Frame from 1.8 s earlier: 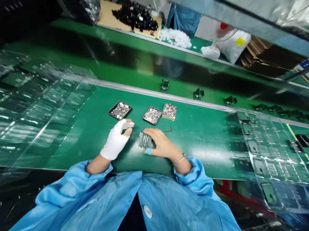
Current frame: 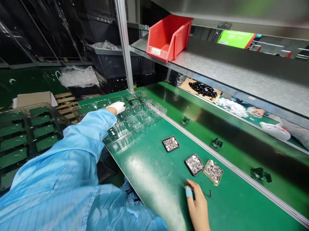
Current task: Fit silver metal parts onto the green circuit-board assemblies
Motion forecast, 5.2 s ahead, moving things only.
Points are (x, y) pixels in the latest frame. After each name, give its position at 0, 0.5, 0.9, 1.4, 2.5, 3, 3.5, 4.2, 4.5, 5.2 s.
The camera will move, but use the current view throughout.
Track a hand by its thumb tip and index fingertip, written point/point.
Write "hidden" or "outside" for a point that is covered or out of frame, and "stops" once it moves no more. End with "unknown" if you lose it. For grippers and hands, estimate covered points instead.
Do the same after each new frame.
green circuit-board assembly: hidden hidden (171, 152) (180, 188) (184, 193) (182, 189) (176, 182) (176, 185) (176, 183) (181, 185)
left hand: (129, 109)/(125, 108) (128, 105)/(125, 105) (162, 158)/(159, 159) (169, 141)/(167, 142) (194, 187)/(184, 187) (180, 200)/(184, 173) (176, 186)/(181, 176) (175, 189)/(180, 178) (177, 183)/(182, 176) (182, 194)/(185, 177)
right hand: (188, 188)/(186, 182) (188, 187)/(186, 182) (180, 180)/(184, 166) (175, 194)/(180, 174) (191, 192)/(186, 185) (205, 187)/(202, 187) (183, 188)/(181, 186) (185, 190)/(181, 185) (184, 185)/(182, 185) (192, 186)/(189, 181)

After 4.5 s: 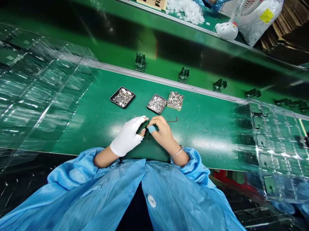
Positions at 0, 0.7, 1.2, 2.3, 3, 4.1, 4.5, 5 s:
left hand: (143, 129)/(148, 120) (152, 133)/(150, 120) (143, 127)/(138, 112) (146, 129)/(148, 118) (147, 132)/(146, 120) (144, 132)/(143, 115) (141, 133)/(140, 119) (141, 133)/(141, 119)
right hand: (150, 126)/(148, 127) (157, 123)/(153, 121) (160, 103)/(157, 103) (152, 124)/(150, 125) (153, 125)/(148, 125) (161, 125)/(156, 124) (161, 127)/(153, 126) (159, 127)/(153, 127)

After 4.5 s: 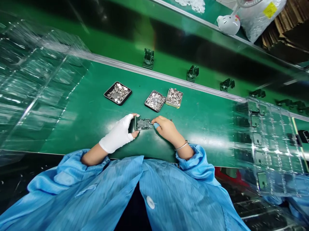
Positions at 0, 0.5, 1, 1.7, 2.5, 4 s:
left hand: (138, 131)/(138, 116) (138, 131)/(138, 117) (138, 130)/(137, 117) (138, 133)/(138, 119) (140, 132)/(137, 119) (141, 117)/(144, 111)
right hand: (159, 125)/(151, 124) (157, 125)/(151, 125) (157, 124)/(152, 124) (158, 129)/(151, 127) (155, 121)/(153, 121) (178, 101)/(172, 97)

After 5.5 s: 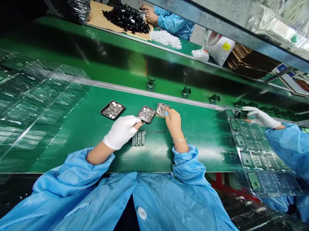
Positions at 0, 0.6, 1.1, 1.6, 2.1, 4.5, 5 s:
green circuit-board assembly: (139, 139) (139, 138) (138, 138) (138, 140) (138, 137) (127, 80) (127, 80)
left hand: (141, 123)/(138, 128) (134, 131)/(139, 127) (136, 132)/(139, 131) (138, 130)/(138, 129) (124, 124)/(125, 120) unknown
right hand: (167, 113)/(162, 109) (146, 130)/(143, 131) (143, 134)/(139, 134) (142, 132)/(140, 131) (140, 140)/(139, 129) (140, 130)/(138, 126) (141, 124)/(136, 124)

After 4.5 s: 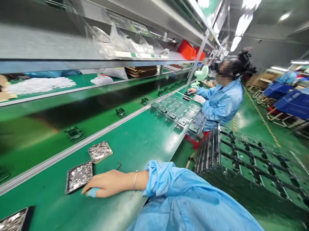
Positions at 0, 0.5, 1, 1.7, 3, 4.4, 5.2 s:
green circuit-board assembly: hidden hidden (84, 187) (78, 219) (76, 220) (76, 220) (79, 221)
right hand: (88, 197)/(82, 195) (85, 190)/(76, 199) (84, 190)/(74, 181) (91, 210)/(81, 214) (75, 199)/(65, 204) (85, 192)/(78, 196) (77, 204)/(77, 206)

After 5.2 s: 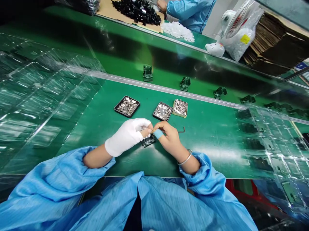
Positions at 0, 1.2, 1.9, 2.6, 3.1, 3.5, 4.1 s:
green circuit-board assembly: (149, 139) (143, 142) (144, 143) (149, 139) (148, 137) (148, 137) (148, 139)
left hand: (150, 128)/(150, 130) (146, 145)/(147, 133) (147, 146)/(148, 132) (149, 140)/(149, 130) (148, 142)/(145, 127) (141, 134)/(139, 123) (148, 131)/(145, 134)
right hand: (155, 130)/(154, 130) (152, 138)/(149, 141) (152, 137)/(151, 139) (155, 136)/(151, 136) (165, 110)/(162, 111) (165, 108)/(162, 109) (151, 131)/(148, 132)

